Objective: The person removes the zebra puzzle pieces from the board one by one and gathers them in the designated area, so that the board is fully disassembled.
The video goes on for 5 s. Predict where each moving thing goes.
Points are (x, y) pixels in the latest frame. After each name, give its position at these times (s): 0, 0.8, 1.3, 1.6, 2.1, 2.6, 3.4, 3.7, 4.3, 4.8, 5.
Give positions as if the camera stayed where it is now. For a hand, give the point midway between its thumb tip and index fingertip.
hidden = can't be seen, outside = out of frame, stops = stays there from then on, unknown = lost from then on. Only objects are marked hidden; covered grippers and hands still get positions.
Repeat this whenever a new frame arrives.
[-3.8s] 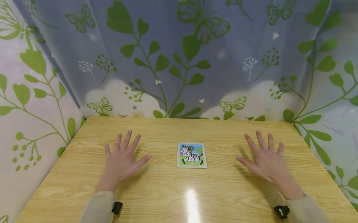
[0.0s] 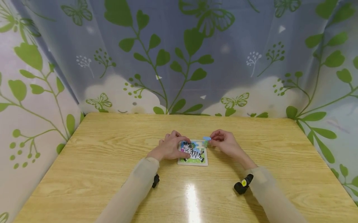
blue sky and green bush corner puzzle piece: (206, 141) (227, 137) (228, 136) (228, 136) hidden hidden (228, 137) stops
right hand: (209, 138) (227, 134) (229, 134) (230, 134) (222, 137) (207, 147) (201, 150) stops

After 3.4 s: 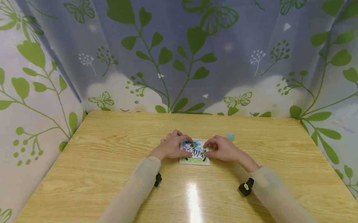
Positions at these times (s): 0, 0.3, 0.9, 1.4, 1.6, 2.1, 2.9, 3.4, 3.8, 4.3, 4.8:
zebra rump and sky edge puzzle piece: (202, 152) (202, 152) (202, 151) (203, 151) (203, 151) (202, 151) (203, 150) (205, 149) (220, 148) (236, 144) (243, 140)
right hand: (203, 149) (203, 149) (204, 149) (204, 149) (205, 148) (204, 147) (204, 146) (209, 144) (222, 145) (238, 142) (244, 137)

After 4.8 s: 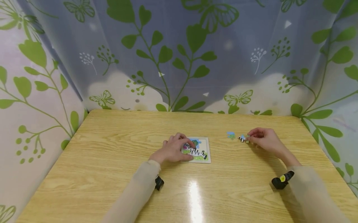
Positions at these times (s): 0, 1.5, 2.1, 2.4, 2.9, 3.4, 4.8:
right hand: (245, 136) (230, 141) (214, 149) (207, 150) (204, 152) (203, 152) (207, 147)

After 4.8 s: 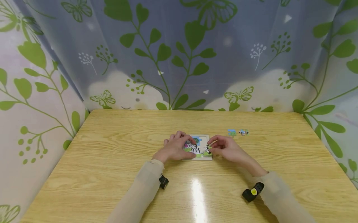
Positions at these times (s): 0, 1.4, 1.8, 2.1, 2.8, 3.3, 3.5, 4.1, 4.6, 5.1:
zebra hind leg and grass corner puzzle piece: (207, 151) (245, 140) (254, 135) (257, 133) stops
left hand: (195, 148) (194, 148) (194, 148) (194, 148) (194, 148) (192, 143) stops
right hand: (208, 146) (244, 135) (252, 131) (254, 129) (255, 128) (241, 131) (232, 133) (209, 138) (201, 140) (200, 139)

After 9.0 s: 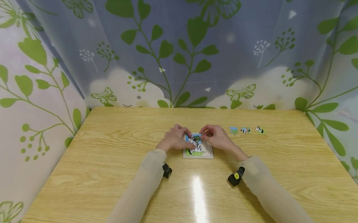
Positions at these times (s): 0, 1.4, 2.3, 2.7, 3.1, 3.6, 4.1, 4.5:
tree and sky edge puzzle piece: (196, 137) (200, 138) (232, 141) (234, 140) stops
right hand: (200, 135) (204, 134) (232, 138) (234, 138) (234, 137) (233, 136) (216, 138) (203, 141)

